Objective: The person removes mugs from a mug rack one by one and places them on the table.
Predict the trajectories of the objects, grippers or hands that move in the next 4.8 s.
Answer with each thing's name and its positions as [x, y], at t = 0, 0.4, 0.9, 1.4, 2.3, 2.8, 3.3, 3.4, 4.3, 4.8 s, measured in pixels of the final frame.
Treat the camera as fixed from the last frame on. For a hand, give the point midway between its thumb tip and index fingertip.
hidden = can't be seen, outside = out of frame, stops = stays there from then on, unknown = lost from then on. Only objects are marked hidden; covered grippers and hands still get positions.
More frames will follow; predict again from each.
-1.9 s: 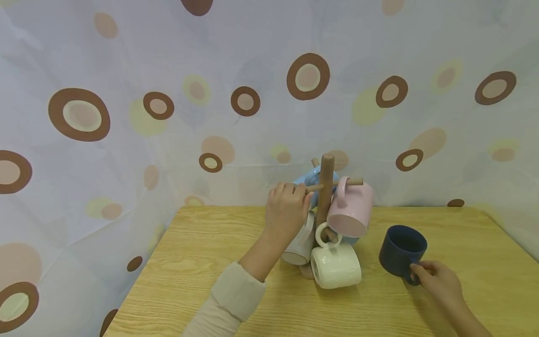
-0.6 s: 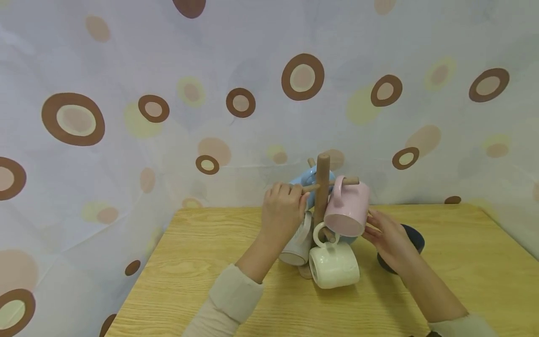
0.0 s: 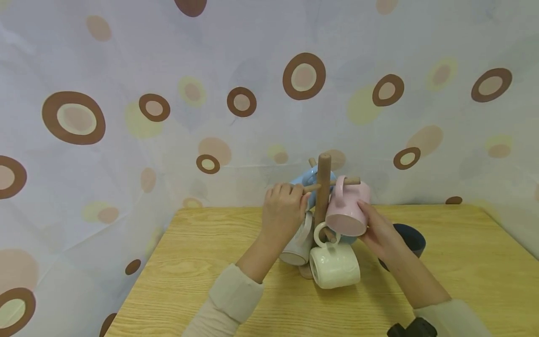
pink mug: [349, 208] [348, 208] [348, 208] [354, 207] [368, 213] [368, 229] [362, 242] [362, 244] [353, 250] [347, 253]
left hand: [309, 193] [309, 193] [310, 192] [310, 193] [310, 192] [312, 192] [312, 196] [313, 203] [342, 232] [341, 236]
right hand: [360, 198] [357, 197] [358, 198] [365, 198] [378, 204] [377, 223] [372, 234] [371, 235] [363, 237] [356, 240]

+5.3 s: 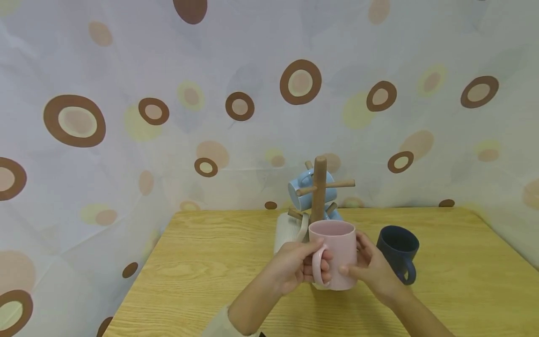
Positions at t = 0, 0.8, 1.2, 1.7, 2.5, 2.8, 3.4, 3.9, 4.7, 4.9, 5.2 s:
pink mug: [333, 255] [321, 251] [305, 250] [281, 247] [252, 244] [245, 242] [238, 246] [239, 253] stops
left hand: [333, 246] [323, 258] [307, 260] [284, 260] [260, 252] [254, 249] [249, 252] [248, 259] [249, 262] stops
right hand: [343, 243] [334, 243] [346, 226] [357, 192] [350, 183] stops

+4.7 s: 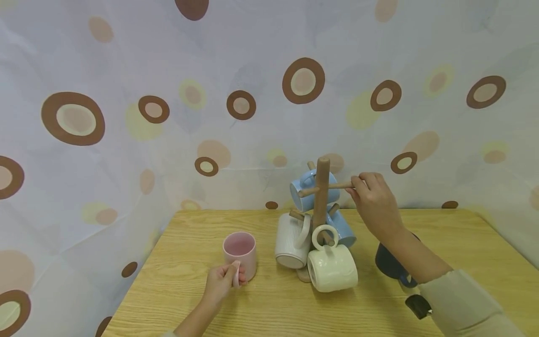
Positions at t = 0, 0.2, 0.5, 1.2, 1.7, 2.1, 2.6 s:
left hand: [249, 263] [249, 264] [248, 267] [244, 270] [236, 256] [244, 242] unknown

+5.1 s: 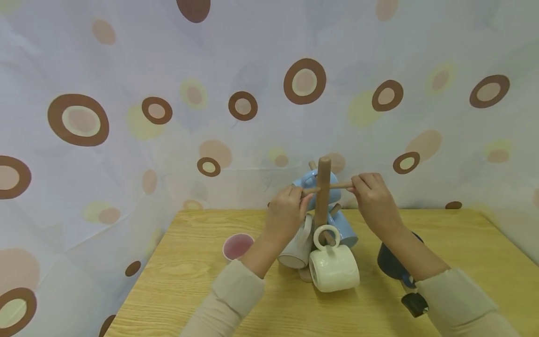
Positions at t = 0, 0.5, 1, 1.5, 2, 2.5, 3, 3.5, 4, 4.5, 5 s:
glossy light blue mug: [316, 189] [316, 189] [316, 189] [314, 189] [312, 190] [308, 192] [306, 196] [306, 198] stops
left hand: [312, 197] [312, 197] [318, 200] [325, 202] [331, 203] [334, 204] [337, 202] [341, 201] [341, 201] [343, 196] [345, 194]
right hand: [352, 184] [353, 184] [355, 183] [358, 182] [359, 180] [358, 179] [358, 177] [357, 176] [355, 173] stops

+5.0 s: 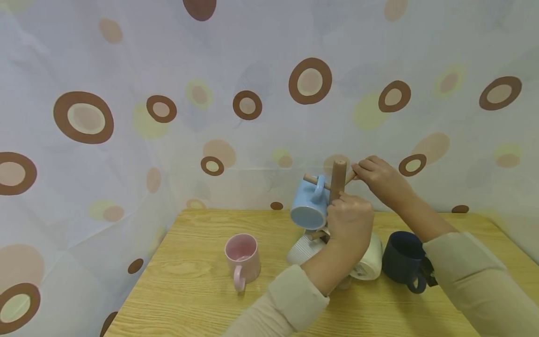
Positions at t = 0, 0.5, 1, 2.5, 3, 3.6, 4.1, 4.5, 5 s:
left hand: [350, 195] [350, 193] [353, 204] [299, 188] [303, 191] [309, 194] stops
right hand: [357, 173] [356, 171] [356, 173] [360, 198] [355, 200] [357, 202] stops

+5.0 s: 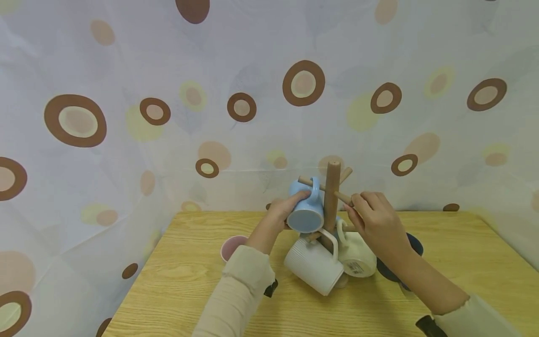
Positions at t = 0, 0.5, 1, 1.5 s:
glossy light blue mug: [306, 206] [306, 206] [302, 202] [296, 198]

